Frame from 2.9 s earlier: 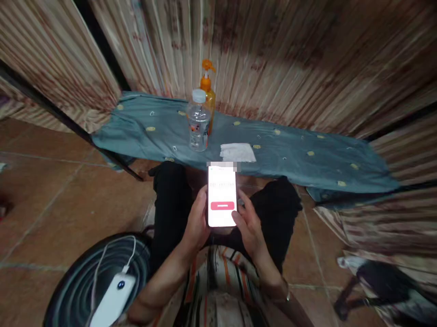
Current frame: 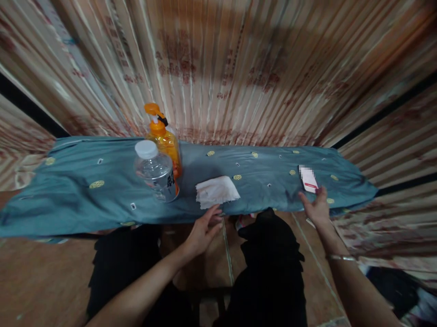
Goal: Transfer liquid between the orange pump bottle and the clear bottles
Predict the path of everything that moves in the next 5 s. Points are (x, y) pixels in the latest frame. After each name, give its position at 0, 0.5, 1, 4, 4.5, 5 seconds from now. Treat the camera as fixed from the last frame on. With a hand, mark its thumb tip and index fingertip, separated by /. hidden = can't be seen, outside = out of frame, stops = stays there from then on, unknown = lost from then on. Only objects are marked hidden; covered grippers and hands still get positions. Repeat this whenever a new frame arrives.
white bottle cap: (146, 149) (146, 149) (146, 149) hidden (130, 155) (121, 139)
left hand: (222, 224)/(221, 206) (202, 221)/(198, 197) (179, 193)/(131, 166) (175, 186)/(163, 176) (176, 191)/(160, 180) unknown
right hand: (298, 192)/(322, 189) (259, 228)/(259, 218) (239, 225)/(241, 212) (133, 153)/(146, 142) (143, 154)/(144, 149) (139, 144)/(143, 135)

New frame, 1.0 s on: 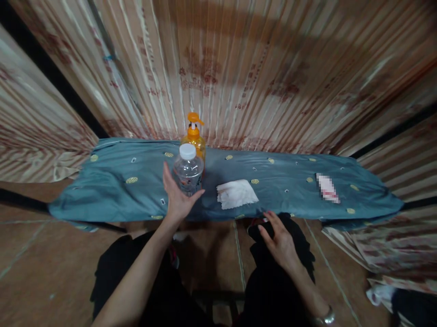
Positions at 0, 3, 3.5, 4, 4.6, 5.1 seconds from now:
white bottle cap: (187, 151) hidden (186, 151) (189, 138) (277, 196) (282, 194)
left hand: (208, 190)/(168, 163) (200, 185)/(189, 175) (201, 189)/(187, 178) unknown
right hand: (261, 225)/(262, 214) (179, 152)/(187, 143) (186, 153)/(184, 149) (186, 145)/(187, 137) (273, 198)/(272, 194) (283, 194)/(287, 192)

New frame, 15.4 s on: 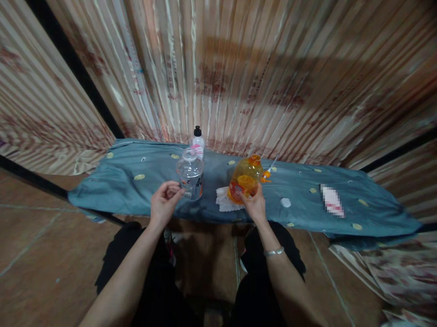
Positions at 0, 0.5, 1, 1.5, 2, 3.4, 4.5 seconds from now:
large clear plastic bottle: (190, 175) (191, 172) (192, 170) (206, 164) (197, 167) (208, 175) (201, 177)
left hand: (183, 187)/(178, 183) (193, 183)/(189, 177) (192, 182)/(189, 177) (181, 177)/(198, 178) (175, 177)/(187, 176) (187, 181)/(193, 179) (179, 181)/(181, 176)
right hand: (236, 191)/(253, 180) (229, 201)/(255, 177) (181, 180)/(199, 162) (192, 165)/(212, 151) (227, 182)/(266, 153) (238, 185)/(253, 175) (232, 186)/(248, 175)

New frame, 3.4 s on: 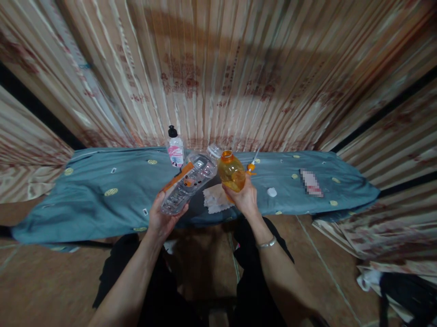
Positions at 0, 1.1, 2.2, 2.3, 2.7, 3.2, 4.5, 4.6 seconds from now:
large clear plastic bottle: (189, 181) (181, 185) (183, 184) (184, 184) (182, 183) (177, 183) stops
left hand: (166, 190)/(174, 186) (156, 193)/(158, 187) (159, 194)/(156, 191) (160, 194)/(155, 191) (158, 194)/(153, 189) (155, 200)/(147, 184) (164, 207)/(131, 175) (163, 207)/(135, 177)

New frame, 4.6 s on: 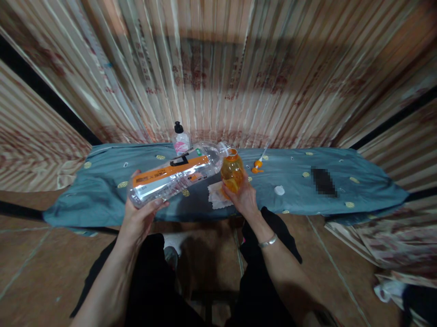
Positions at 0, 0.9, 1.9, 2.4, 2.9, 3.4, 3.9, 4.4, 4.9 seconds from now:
left hand: (165, 199)/(141, 171) (167, 196)/(155, 184) (168, 198)/(157, 184) (168, 200)/(155, 185) (169, 201)/(151, 181) (169, 202)/(147, 179) (169, 202)/(148, 181) (168, 202)/(146, 180) (169, 202)/(143, 181)

